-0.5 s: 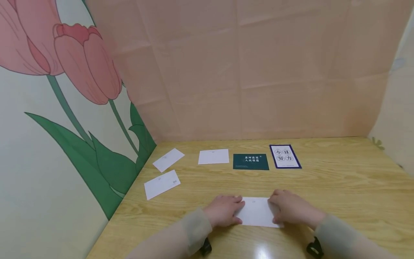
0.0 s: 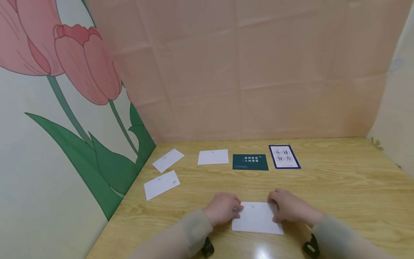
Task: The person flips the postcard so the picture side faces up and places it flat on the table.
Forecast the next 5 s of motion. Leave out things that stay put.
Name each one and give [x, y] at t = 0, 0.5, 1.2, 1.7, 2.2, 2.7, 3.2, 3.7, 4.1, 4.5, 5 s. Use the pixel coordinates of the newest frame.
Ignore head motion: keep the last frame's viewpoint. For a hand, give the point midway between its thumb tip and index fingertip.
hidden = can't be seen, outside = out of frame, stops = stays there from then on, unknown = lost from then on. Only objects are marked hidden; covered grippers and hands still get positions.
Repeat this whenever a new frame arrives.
postcard with navy blue front and white back: [257, 217] [257, 217] [257, 217] [257, 217] [257, 217] [256, 215] [256, 206] [256, 196] [254, 193] [253, 188] [254, 184]
left hand: [250, 215] [248, 210] [248, 209] [248, 209] [246, 210] [245, 207] [244, 196] [243, 189] [244, 192] [243, 187] [241, 185]
right hand: [277, 213] [277, 212] [277, 212] [277, 212] [277, 212] [279, 206] [280, 197] [281, 186] stops

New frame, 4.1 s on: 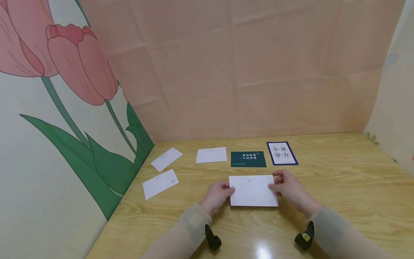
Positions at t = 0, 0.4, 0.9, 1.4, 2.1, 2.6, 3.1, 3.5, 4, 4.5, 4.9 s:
postcard with navy blue front and white back: [252, 191] [251, 186] [252, 181] [253, 180] [253, 182] [253, 184] [253, 185] [252, 187] [253, 190] stops
left hand: [243, 189] [241, 184] [239, 182] [238, 180] [242, 180] [243, 182] [243, 182] [243, 184] [240, 184] [242, 189] [242, 191]
right hand: [279, 181] [278, 183] [280, 181] [281, 181] [282, 184] [284, 184] [283, 185] [280, 186] [279, 186] [278, 190] [275, 191]

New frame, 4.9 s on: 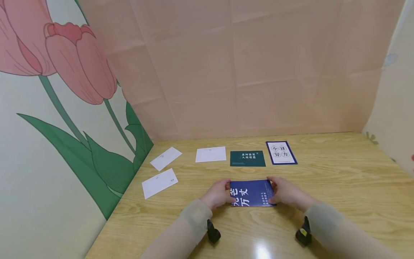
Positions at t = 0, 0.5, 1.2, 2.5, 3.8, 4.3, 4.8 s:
postcard with navy blue front and white back: [252, 193] [251, 194] [251, 195] [250, 195] [266, 198] [285, 197] [309, 195]
left hand: [241, 190] [243, 193] [245, 193] [250, 199] [239, 194] [192, 184] [172, 189]
right hand: [275, 190] [275, 192] [273, 198] [271, 216] [271, 223] [292, 222] [317, 216]

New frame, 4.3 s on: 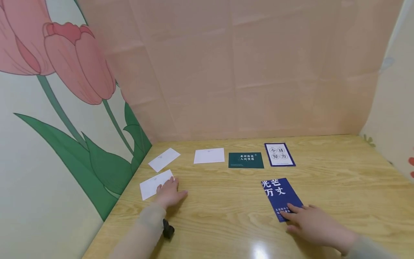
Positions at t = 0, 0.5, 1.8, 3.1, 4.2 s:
postcard with navy blue front and white back: [283, 199] [307, 197] [324, 166] stops
postcard with red front and white back: [158, 185] [158, 183] [213, 191] [247, 202] [250, 204]
left hand: [190, 185] [170, 190] [222, 205] [257, 218] [247, 209]
right hand: [290, 223] [314, 218] [329, 180] [282, 189] [269, 201]

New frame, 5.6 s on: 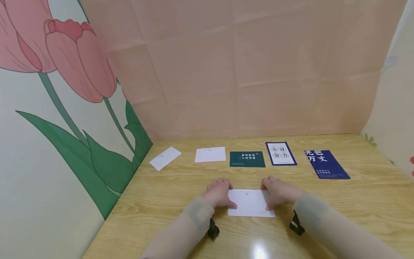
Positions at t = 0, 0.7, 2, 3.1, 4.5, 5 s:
postcard with red front and white back: [250, 203] [250, 202] [250, 200] [249, 189] [252, 184] [252, 184]
left hand: [242, 199] [243, 198] [241, 192] [240, 189] [240, 188] [240, 184]
right hand: [271, 200] [271, 200] [271, 197] [275, 187] [280, 185] [280, 185]

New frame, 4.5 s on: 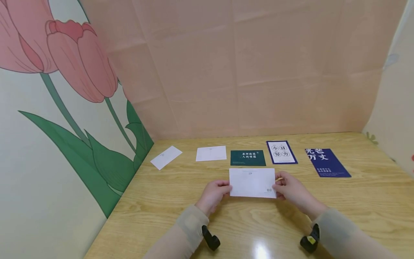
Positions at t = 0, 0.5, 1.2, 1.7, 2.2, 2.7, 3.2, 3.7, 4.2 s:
postcard with red front and white back: [252, 183] [252, 183] [254, 183] [252, 186] [251, 188] [251, 191] [252, 194] [252, 196] [253, 198]
right hand: [281, 184] [280, 184] [281, 184] [281, 185] [282, 182] [276, 184] [275, 189] [274, 190] [275, 193]

